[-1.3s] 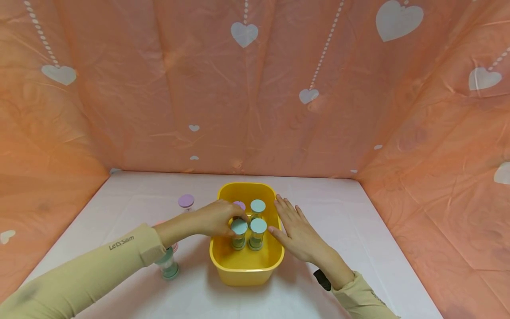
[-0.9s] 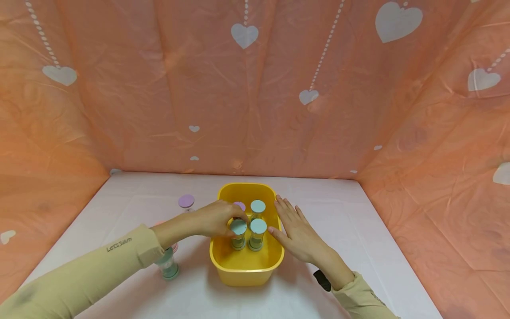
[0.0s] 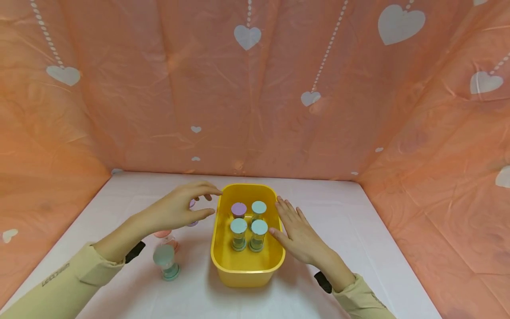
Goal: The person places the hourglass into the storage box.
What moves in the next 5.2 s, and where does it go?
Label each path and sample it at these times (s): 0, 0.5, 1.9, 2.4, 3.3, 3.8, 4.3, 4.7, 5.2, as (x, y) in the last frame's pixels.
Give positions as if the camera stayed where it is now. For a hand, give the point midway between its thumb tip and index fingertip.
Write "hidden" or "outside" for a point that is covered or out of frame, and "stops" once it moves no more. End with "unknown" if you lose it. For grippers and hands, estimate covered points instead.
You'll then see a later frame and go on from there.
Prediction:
pink hourglass: (167, 238) (167, 238) (167, 238) (166, 237) (169, 214) (186, 202) (213, 201) (232, 213) (249, 234)
left hand: (214, 205) (174, 203) (160, 229) (160, 229) (165, 204) (181, 191) (208, 192) (229, 204) (248, 227)

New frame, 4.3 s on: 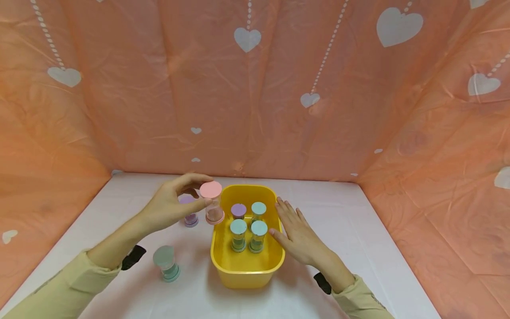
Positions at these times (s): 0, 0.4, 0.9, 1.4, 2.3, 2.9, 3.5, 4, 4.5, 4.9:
pink hourglass: (213, 202) (232, 214) (249, 235) (255, 247) (259, 254) stops
left hand: (209, 193) (229, 204) (248, 227) (253, 243) (257, 252) (257, 252) (256, 250) (251, 240) (219, 214) (181, 206)

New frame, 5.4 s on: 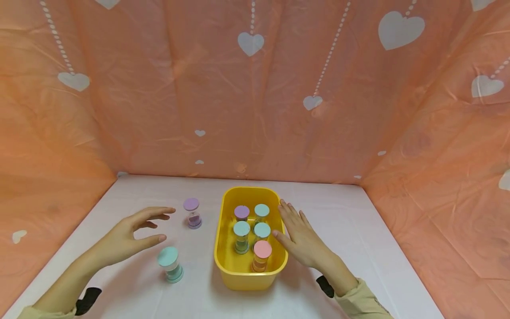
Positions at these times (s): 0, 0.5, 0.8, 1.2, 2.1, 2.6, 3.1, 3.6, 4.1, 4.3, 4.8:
mint green hourglass: (171, 265) (171, 265) (171, 265) (173, 263) (176, 256) (180, 239) (195, 220) (218, 212) (237, 229) (240, 235) (242, 244)
left hand: (167, 223) (166, 245) (167, 251) (166, 258) (174, 248) (179, 229) (192, 211) (215, 203) (238, 222) (241, 229) (243, 242)

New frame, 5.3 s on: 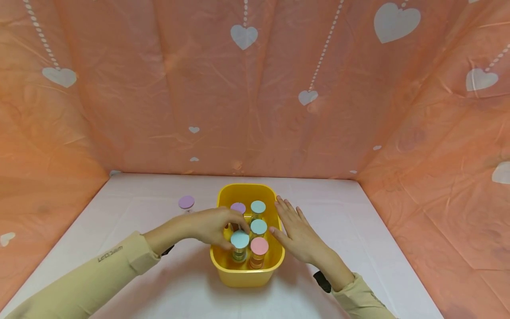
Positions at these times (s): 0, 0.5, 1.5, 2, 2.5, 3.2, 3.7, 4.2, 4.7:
left hand: (237, 244) (236, 246) (236, 241) (229, 216) (198, 195) (180, 199) (185, 203) (184, 203) (182, 200)

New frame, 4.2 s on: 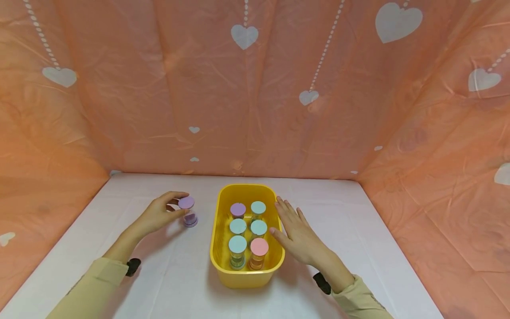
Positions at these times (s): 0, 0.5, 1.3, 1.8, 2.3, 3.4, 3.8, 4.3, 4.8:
purple hourglass: (188, 212) (185, 211) (183, 198) (193, 199) (219, 221) (247, 255) (248, 261) (249, 266) (249, 266)
left hand: (184, 203) (182, 200) (182, 187) (193, 188) (219, 211) (246, 250) (245, 257) (244, 265) (245, 264)

